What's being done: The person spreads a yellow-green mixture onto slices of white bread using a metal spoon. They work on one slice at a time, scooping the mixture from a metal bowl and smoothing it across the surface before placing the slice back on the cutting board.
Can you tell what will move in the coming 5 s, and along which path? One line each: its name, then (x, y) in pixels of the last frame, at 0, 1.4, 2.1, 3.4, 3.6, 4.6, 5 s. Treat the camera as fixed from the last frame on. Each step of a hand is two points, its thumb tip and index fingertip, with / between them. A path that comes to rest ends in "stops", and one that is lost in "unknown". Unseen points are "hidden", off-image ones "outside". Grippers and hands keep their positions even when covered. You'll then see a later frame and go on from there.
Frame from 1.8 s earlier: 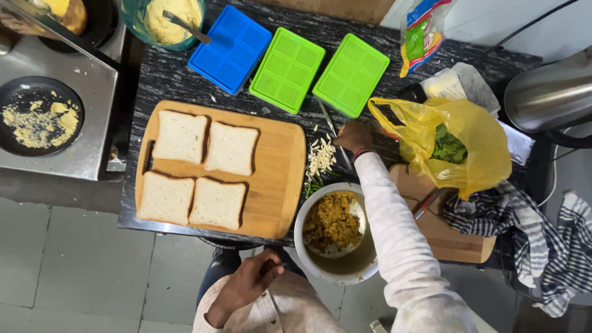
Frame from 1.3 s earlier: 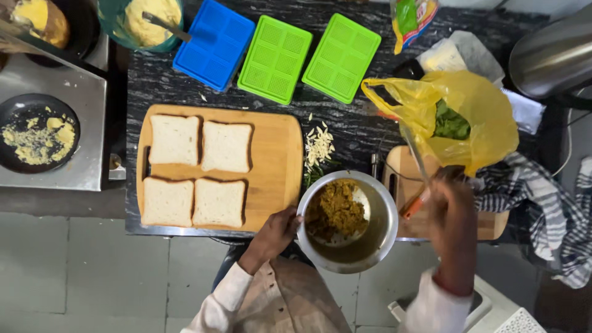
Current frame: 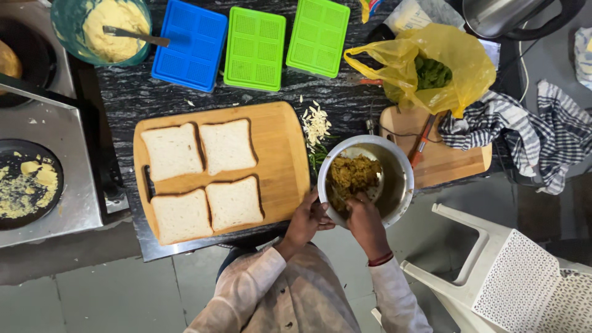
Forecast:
metal butter knife: (346, 196) (369, 202) (259, 210) (282, 198) (287, 196) (302, 195) (280, 217)
slice of white bread: (234, 203) (234, 203) (234, 203) (234, 203) (234, 203) (256, 221) (245, 232)
left hand: (326, 205)/(324, 187) (296, 241)/(298, 225) (234, 234)/(219, 215) (228, 241)/(215, 220) (230, 241)/(215, 221) (208, 219)/(245, 199) (194, 228)/(248, 202)
right hand: (353, 213)/(349, 206) (382, 214)/(377, 207) (277, 228)/(268, 216) (268, 218)/(274, 215) (273, 219)/(276, 215) (293, 222)/(293, 214) (305, 236)/(287, 215)

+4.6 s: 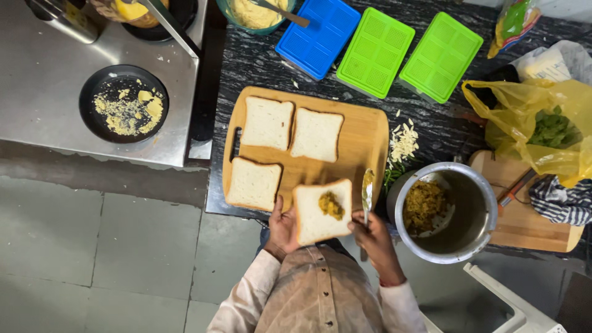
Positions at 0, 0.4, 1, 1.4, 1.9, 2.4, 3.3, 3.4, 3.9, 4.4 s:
metal butter knife: (366, 203) (352, 217) (365, 228) (341, 215) (338, 213) (326, 217) (341, 219) (336, 220) (329, 227) (346, 214)
slice of white bread: (323, 212) (314, 218) (312, 210) (311, 206) (319, 206) (323, 204) (322, 206) (321, 205) (325, 205) (327, 206)
left hand: (278, 194)/(315, 189) (266, 198)/(321, 192) (261, 196)/(315, 179) (265, 200)/(306, 165) (272, 200)/(318, 166) (287, 190)/(315, 167) (273, 191)/(318, 166) (272, 194)/(314, 165) (278, 194)/(316, 167) (277, 194)/(319, 167)
right hand: (349, 226)/(351, 218) (369, 244)/(361, 217) (381, 259)/(379, 238) (352, 246)/(348, 224) (350, 243)/(349, 225) (339, 254)/(334, 229) (354, 247)/(350, 225) (351, 257)/(348, 233) (348, 252)/(337, 233) (358, 244)/(353, 221)

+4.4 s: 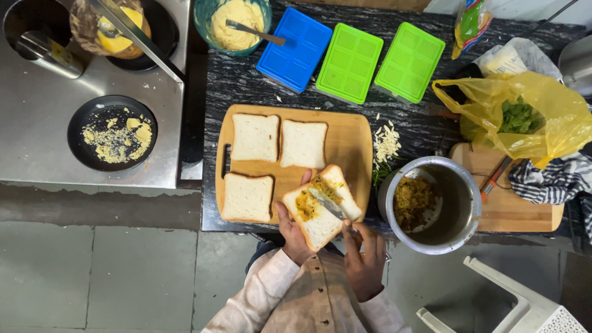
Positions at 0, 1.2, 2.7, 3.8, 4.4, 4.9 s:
metal butter knife: (339, 214) (354, 206) (355, 201) (331, 228) (365, 206) (364, 217)
slice of white bread: (321, 207) (321, 208) (322, 208) (322, 194) stops
left hand: (272, 201)/(309, 172) (267, 197)/(314, 168) (269, 203)/(321, 169) (289, 189)/(307, 159) (267, 189)/(315, 158) (266, 193)/(313, 158)
right hand: (355, 242)/(347, 220) (373, 233)/(367, 215) (373, 232)/(363, 208) (338, 243)/(336, 228) (375, 234)/(376, 219) (373, 248)/(368, 226)

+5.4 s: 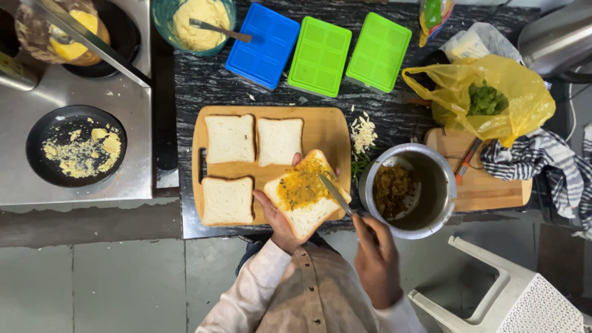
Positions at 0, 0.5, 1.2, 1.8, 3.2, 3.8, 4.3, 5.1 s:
metal butter knife: (345, 205) (330, 208) (335, 216) (342, 220) (343, 194) (326, 202) (329, 212) (346, 197)
slice of white bread: (307, 194) (310, 192) (308, 189) (301, 188) (310, 194) (314, 203) (314, 202) (322, 220)
left hand: (249, 190)/(299, 156) (258, 190)/(302, 154) (257, 185)/(299, 151) (245, 188)/(290, 150) (255, 191)/(305, 152) (267, 193)/(319, 159) (262, 189)/(319, 156) (303, 197)/(331, 201)
right hand: (363, 240)/(358, 219) (347, 243)/(339, 217) (354, 243)/(344, 222) (371, 253)/(362, 231) (360, 228)/(350, 204) (351, 230)/(338, 207) (350, 236)/(341, 216) (372, 214)/(353, 196)

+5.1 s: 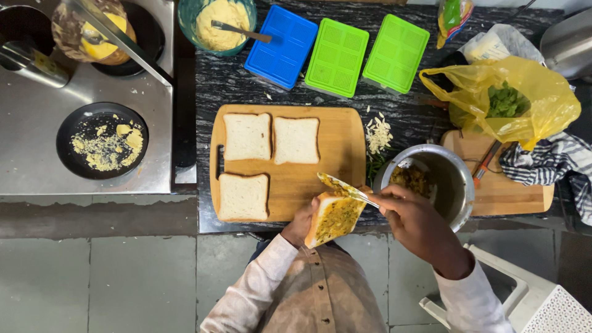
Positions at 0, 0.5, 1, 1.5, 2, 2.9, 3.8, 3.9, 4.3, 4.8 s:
metal butter knife: (359, 195) (360, 198) (336, 215) (344, 213) (360, 214) (336, 219) (345, 216) (346, 216) (354, 210) (345, 216)
slice of white bread: (334, 218) (333, 211) (341, 199) (342, 199) (338, 200) (344, 201) (331, 186) (325, 180) (325, 176) (330, 177)
left hand: (315, 195)/(343, 200) (294, 182)/(345, 177) (297, 177)/(346, 158) (289, 183)/(349, 155) (281, 183)/(343, 154) (299, 180)/(341, 154) (289, 172)/(318, 150) (287, 171)/(305, 147) (284, 172)/(305, 142) (282, 169)/(315, 138)
right hand: (386, 213)/(366, 194) (379, 222)/(370, 208) (354, 257)/(345, 224) (355, 251)/(351, 221) (366, 249)/(366, 222) (361, 256)/(348, 228) (373, 242)/(362, 220) (369, 241)/(359, 219) (367, 231)/(361, 218) (364, 244)/(355, 222)

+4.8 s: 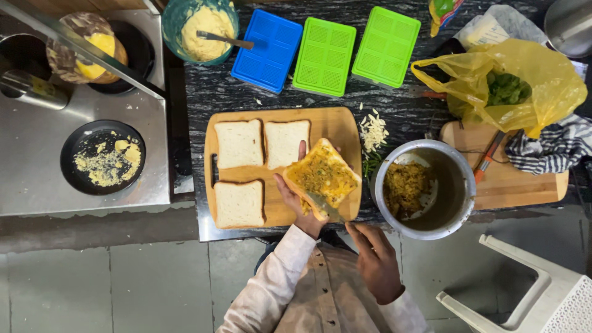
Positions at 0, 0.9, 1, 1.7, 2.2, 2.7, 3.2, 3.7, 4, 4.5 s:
metal butter knife: (339, 217) (334, 221) (333, 223) (349, 219) (349, 240) (327, 228) (346, 204) (347, 214) (369, 204) (364, 194)
slice of white bread: (321, 179) (313, 175) (314, 176) (324, 185) (320, 182) (323, 189) (323, 195) (323, 195) (325, 200) (325, 205)
left hand: (272, 173)/(304, 140) (280, 175)/(289, 144) (279, 175)/(290, 145) (266, 182)/(313, 159) (256, 178)/(314, 146) (259, 183)/(317, 150) (268, 185)/(318, 153) (267, 185)/(316, 153) (266, 189)/(320, 159) (274, 192)/(328, 163)
right hand: (361, 244)/(349, 223) (349, 242)/(343, 226) (349, 240)/(340, 226) (371, 246)/(358, 225) (372, 263)/(360, 241) (352, 261)/(338, 234) (367, 237)/(357, 214) (358, 235)/(352, 220) (381, 222)/(377, 207) (384, 222)/(371, 198)

